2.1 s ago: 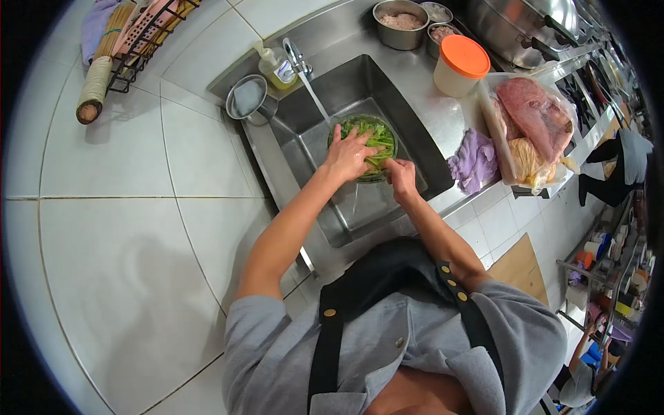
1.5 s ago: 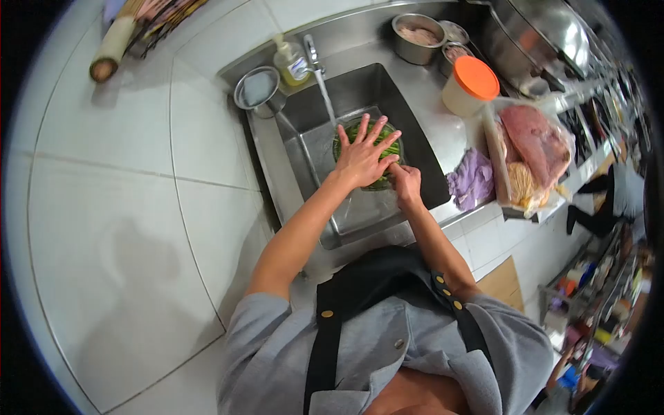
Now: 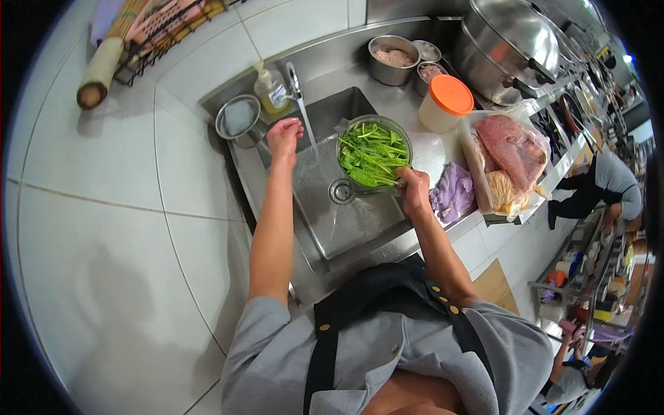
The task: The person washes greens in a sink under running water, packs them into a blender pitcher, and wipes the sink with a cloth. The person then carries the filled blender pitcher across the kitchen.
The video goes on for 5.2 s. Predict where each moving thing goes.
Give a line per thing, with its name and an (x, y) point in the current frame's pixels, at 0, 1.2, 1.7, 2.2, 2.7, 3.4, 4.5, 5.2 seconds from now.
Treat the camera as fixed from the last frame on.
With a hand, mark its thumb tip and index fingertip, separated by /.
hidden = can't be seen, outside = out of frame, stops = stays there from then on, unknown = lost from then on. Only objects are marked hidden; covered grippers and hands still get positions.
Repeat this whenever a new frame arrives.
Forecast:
clear blender pitcher of leafy greens: (373, 155) (382, 156) (379, 159) (371, 164) (365, 181) (370, 169) (440, 122) (444, 121)
purple wiping cloth: (452, 194) (452, 194) (452, 194) (452, 194) (452, 194) (452, 194) (452, 194) (365, 112)
left hand: (295, 122)/(297, 118) (389, 167)/(391, 137) (388, 182)/(404, 162) (394, 170)/(395, 151) (370, 176)/(379, 161) (283, 106)/(281, 102) (264, 160)/(238, 154) (373, 124)/(375, 108)
right hand: (400, 169)/(395, 176) (405, 171)/(403, 182) (402, 176)/(400, 185) (395, 177)/(396, 191) (377, 179)/(384, 192) (393, 177)/(395, 190) (475, 133)/(467, 134) (416, 205)/(417, 189)

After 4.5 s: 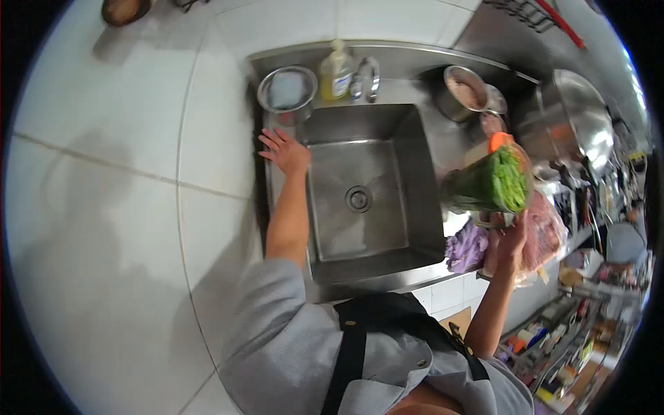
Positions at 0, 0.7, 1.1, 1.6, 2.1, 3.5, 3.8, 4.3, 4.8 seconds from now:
purple wiping cloth: (467, 248) (418, 137) (416, 89) (399, 199) (436, 259) (417, 200) (401, 208) (377, 220) (355, 231)
left hand: (298, 145)/(273, 130) (428, 157)/(436, 143) (421, 103)/(422, 92) (409, 194)/(410, 185) (441, 285)/(450, 277) (454, 225)/(453, 221) (448, 203)/(428, 211) (382, 205)/(379, 210) (372, 212)/(387, 212)
right hand: (518, 210)/(509, 206) (441, 256)/(446, 240) (456, 284)/(456, 279) (473, 318)/(473, 312) (467, 318)/(467, 309) (458, 200)/(440, 204) (426, 194)/(409, 202) (384, 217)/(376, 221) (385, 232)/(383, 216)

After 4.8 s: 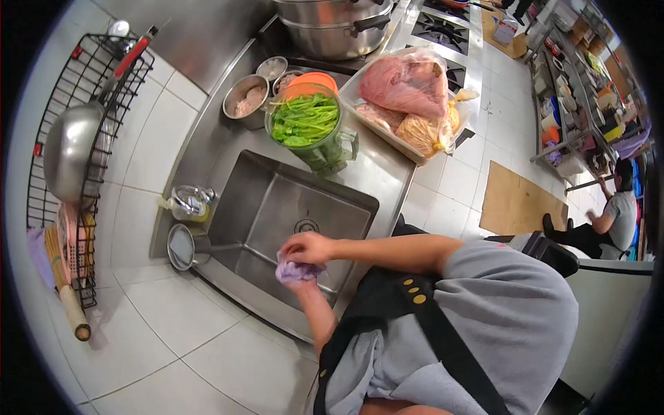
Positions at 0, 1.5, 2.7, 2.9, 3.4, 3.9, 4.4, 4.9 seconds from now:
clear blender pitcher of leafy greens: (311, 129) (261, 181) (235, 223) (235, 221) (270, 216) (292, 227) (293, 232) (272, 222)
purple wiping cloth: (298, 269) (387, 164) stops
left hand: (281, 253)/(289, 241) (204, 195)/(202, 200) (194, 206)/(200, 207) (197, 209)/(200, 207) (251, 224)/(234, 217) (278, 234)/(267, 227) (278, 242)/(269, 235) (256, 257)/(256, 257)
right hand: (289, 261)/(280, 252) (279, 173)/(286, 182) (245, 213)/(254, 217) (248, 212)/(254, 217) (279, 211)/(286, 215) (290, 224)/(305, 226) (292, 230)/(306, 230) (291, 219)/(300, 225)

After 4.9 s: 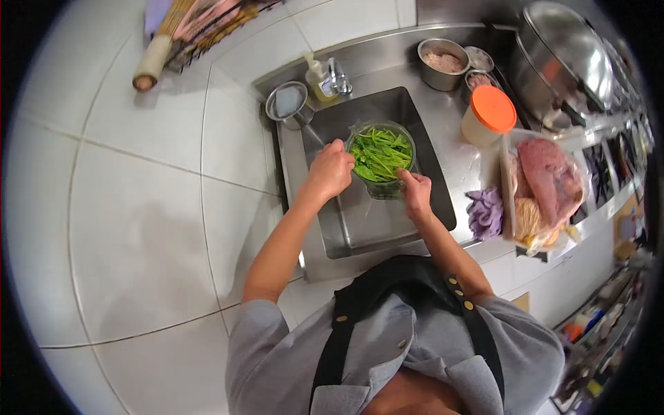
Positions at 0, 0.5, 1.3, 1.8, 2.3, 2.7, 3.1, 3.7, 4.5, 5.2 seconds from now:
clear blender pitcher of leafy greens: (381, 158) (392, 165) (401, 167) (401, 179) (400, 179) (468, 206) (525, 339) (519, 382) (549, 398) (580, 390)
purple wiping cloth: (485, 212) (485, 212) (485, 212) (485, 212) (485, 212) (484, 199) (482, 188) (477, 214) hidden hidden
left hand: (352, 168)/(351, 168) (372, 175)/(370, 169) (400, 178)/(399, 155) (413, 183)/(422, 165) (390, 159)/(399, 148) (407, 189)/(409, 183) (473, 199)/(476, 194) (474, 236)/(469, 231) (522, 276)/(517, 271) (570, 324)/(563, 325)
right hand: (400, 171)/(400, 181) (408, 176)/(411, 193) (414, 179)/(418, 196) (418, 188)/(420, 203) (420, 192)/(419, 204) (492, 242)/(486, 252) (516, 377)/(514, 371) (505, 402)/(505, 399) (536, 409)/(535, 407) (572, 399)/(572, 397)

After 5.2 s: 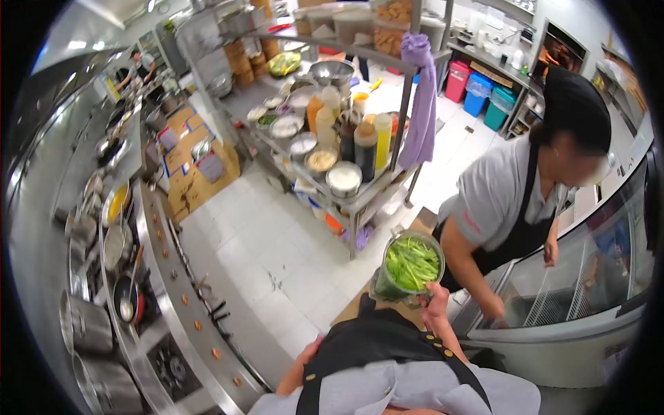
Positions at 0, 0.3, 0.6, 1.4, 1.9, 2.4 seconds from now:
clear blender pitcher of leafy greens: (409, 267) (412, 212) (427, 179) (490, 142) (514, 134) (524, 111)
left hand: (326, 336)/(333, 339) (293, 319)/(294, 326) (309, 226)/(309, 232) (382, 191)/(380, 198) (466, 138)/(459, 143) (480, 2)/outside
right hand: (431, 280)/(427, 282) (429, 229)/(423, 231) (440, 195)/(437, 199) (498, 151)/(495, 154) (526, 137)/(523, 139) (532, 114)/(530, 116)

